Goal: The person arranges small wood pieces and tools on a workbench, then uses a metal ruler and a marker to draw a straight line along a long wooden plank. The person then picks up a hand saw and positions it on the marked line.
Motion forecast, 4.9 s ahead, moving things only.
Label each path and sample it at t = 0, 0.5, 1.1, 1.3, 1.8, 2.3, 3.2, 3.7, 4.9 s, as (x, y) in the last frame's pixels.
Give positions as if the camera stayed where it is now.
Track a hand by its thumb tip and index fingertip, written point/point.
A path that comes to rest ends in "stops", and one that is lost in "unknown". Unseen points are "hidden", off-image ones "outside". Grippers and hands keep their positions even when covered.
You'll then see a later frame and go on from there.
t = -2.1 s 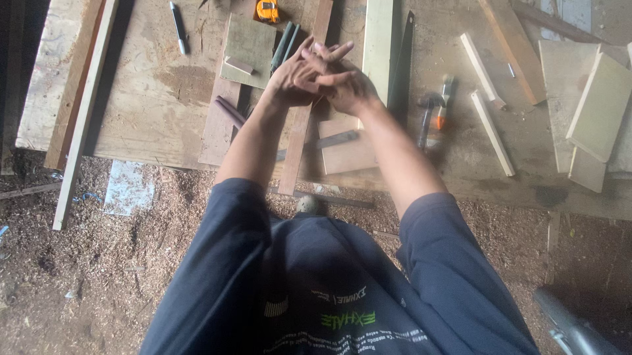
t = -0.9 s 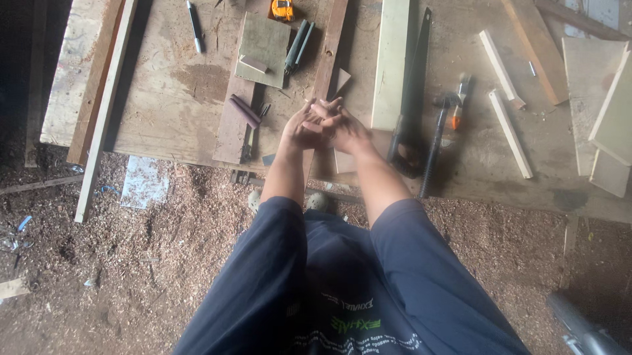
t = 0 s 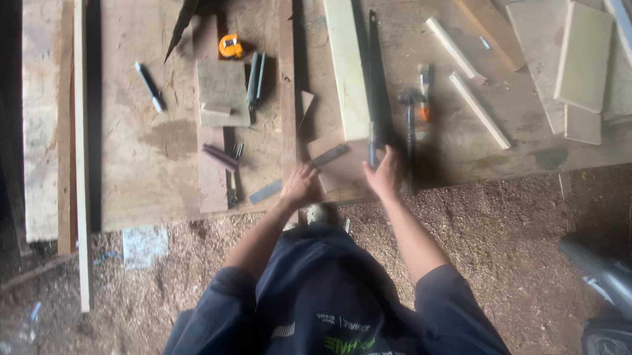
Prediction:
hand saw with black and orange handle: (376, 99) (399, 73) (386, 42) (371, 56) (389, 45) (378, 60) (397, 73) stops
purple sandpaper roll: (220, 158) (220, 158) (220, 158) (220, 158) (220, 158) (220, 158) (238, 151) (221, 157) (221, 157)
long reddish-brown plank: (287, 84) (287, 84) (287, 84) (291, 61) (338, 43) (346, 33) (358, 45) stops
bunch of metal nails: (239, 150) (239, 150) (239, 150) (239, 150) (239, 150) (239, 150) (278, 150) hidden hidden
left hand: (313, 179)/(320, 167) (342, 176)/(342, 160) (344, 147)/(321, 127) (309, 150)/(284, 142) (366, 127)/(352, 124) (354, 139)/(346, 130) (231, 149)/(223, 144) (260, 160)/(256, 160) (289, 103)/(287, 98)
right hand: (365, 162)/(389, 145) (387, 139)/(399, 116) (368, 128)/(368, 93) (358, 137)/(356, 100) (391, 98)/(392, 65) (373, 120)/(374, 88) (280, 149)/(270, 139) (282, 150)/(283, 146) (304, 45)/(314, 50)

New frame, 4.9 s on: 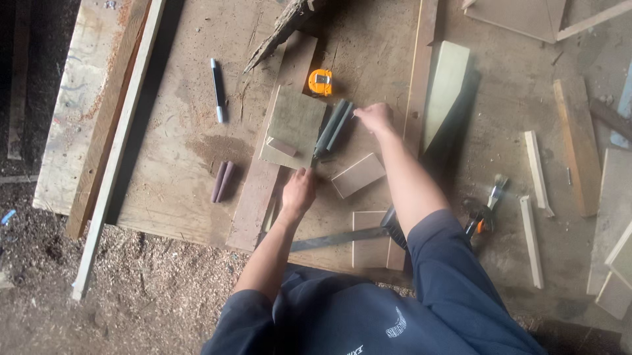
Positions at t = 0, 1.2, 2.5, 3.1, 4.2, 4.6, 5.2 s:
black marker with white ends: (217, 91) (217, 91) (217, 91) (217, 91) (228, 73) (259, 120) (372, 84)
dark green sandpaper roll: (335, 126) (347, 107) (362, 82) (362, 82) (371, 63) (389, 106) (389, 106)
square pale green board: (293, 127) (293, 127) (293, 127) (298, 123) (303, 160) stops
left hand: (311, 182)/(311, 174) (345, 125)/(335, 116) (326, 159)/(325, 161) (331, 111)/(319, 101) (250, 111)/(236, 109) (263, 127)/(257, 127) (277, 159)/(273, 151)
right hand: (355, 111)/(364, 121) (358, 122)/(361, 123) (366, 123)/(367, 119) (375, 112)/(374, 105) (333, 81)/(332, 69) (281, 123)/(283, 111) (378, 92)/(377, 98)

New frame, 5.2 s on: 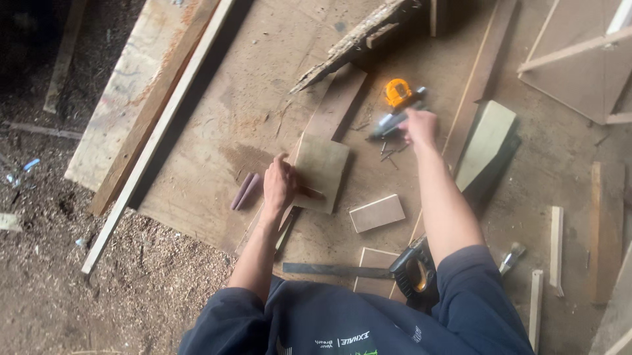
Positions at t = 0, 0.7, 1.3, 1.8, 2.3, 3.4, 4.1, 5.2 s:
black marker with white ends: (403, 110) (400, 104) (364, 135) (365, 160) (362, 158) (397, 174) (411, 106) (475, 109)
purple sandpaper roll: (245, 191) (245, 191) (247, 183) (342, 156) (372, 78) stops
square pale green board: (319, 175) (319, 175) (319, 175) (319, 175) (319, 175) (320, 148) (357, 112) (449, 62)
small narrow wood piece: (309, 192) (309, 192) (309, 192) (323, 192) (324, 177) (361, 78) stops
rectangular tan wood block: (377, 213) (377, 213) (377, 213) (377, 213) (377, 213) (371, 176) (408, 85) hidden
left hand: (293, 167)/(290, 158) (317, 207)/(316, 200) (253, 193)/(240, 185) (321, 189)/(318, 171) (330, 182)/(320, 178) (331, 179)/(304, 137) (376, 136)/(344, 95) (481, 62)/(441, 39)
right hand: (406, 114)/(402, 120) (391, 108)/(390, 108) (367, 129)/(365, 129) (346, 148)/(348, 147) (347, 161)/(347, 154) (380, 193)/(370, 164) (397, 104)/(413, 95) (472, 98)/(469, 97)

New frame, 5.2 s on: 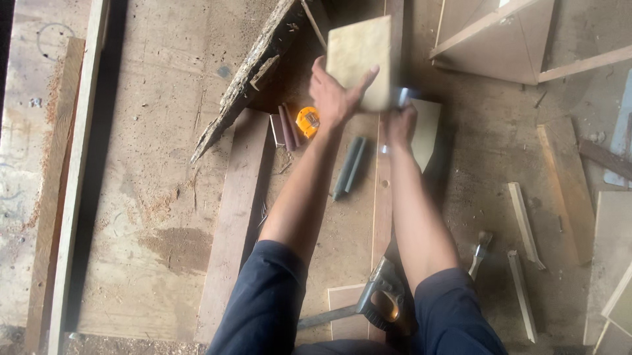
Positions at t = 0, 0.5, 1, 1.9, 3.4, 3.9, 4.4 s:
black marker with white ends: (397, 118) (343, 135) (305, 67) (280, 75) stops
orange tape measure: (308, 121) (302, 124) (284, 105) stops
left hand: (375, 73)/(322, 60) (299, 124)/(305, 118) (250, 151)/(245, 148) (267, 129)/(267, 124) (298, 91)/(297, 83) (297, 83)/(296, 78) (261, 130)/(263, 124)
right hand: (393, 104)/(390, 102) (332, 127)/(332, 117) (285, 97)/(298, 92) (309, 48)/(315, 43) outside outside (303, 96)/(311, 90)

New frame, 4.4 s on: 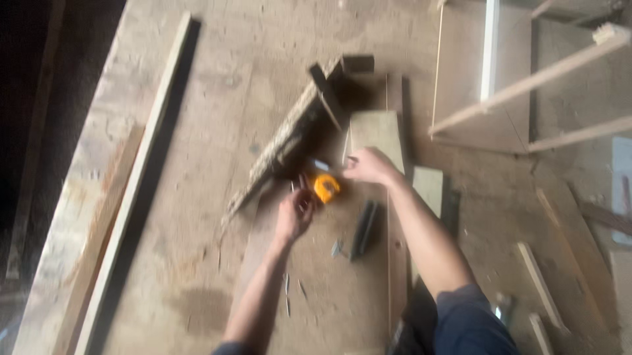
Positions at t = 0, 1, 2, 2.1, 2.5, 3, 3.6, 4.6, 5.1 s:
black marker with white ends: (318, 164) (319, 137) (286, 308) (287, 323) outside outside outside outside outside
long pale wood strip: (130, 192) (130, 192) (130, 192) (130, 192) (130, 192) (130, 192) (130, 192) (186, 304) outside
left hand: (311, 200)/(313, 195) (292, 247)/(288, 241) (280, 325)/(288, 311) (278, 341)/(284, 325) outside outside outside outside outside
right hand: (347, 174)/(354, 170) (320, 141)/(324, 136) (283, 328)/(285, 315) (282, 353)/(284, 336) outside outside outside outside outside

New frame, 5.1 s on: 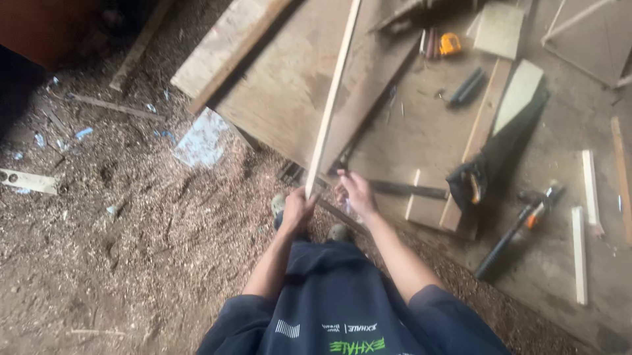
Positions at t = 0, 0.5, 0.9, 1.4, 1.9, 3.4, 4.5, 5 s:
black marker with white ends: (346, 189) (348, 215) (385, 217) (413, 219) (379, 207) (313, 148) (342, 163) (338, 143)
long pale wood strip: (338, 74) (321, 102) (318, 100) (329, 114) (263, 128) (323, 58) (329, 82) (329, 82)
dark metal ruler: (405, 189) (405, 189) (405, 189) (405, 189) (405, 189) (405, 189) (411, 186) (400, 140)
left hand: (320, 191)/(315, 191) (292, 241)/(289, 249) (296, 246)/(290, 254) (309, 255)/(304, 262) (274, 249)/(272, 246) (274, 156)/(265, 154) (334, 177)/(340, 174) (339, 160)/(342, 156)
right hand: (345, 181)/(339, 175) (342, 218)/(339, 214) (381, 215)/(379, 213) (407, 221)/(406, 217) (374, 212)/(371, 207) (308, 153)/(313, 147) (398, 196)/(392, 185) (391, 152)/(395, 146)

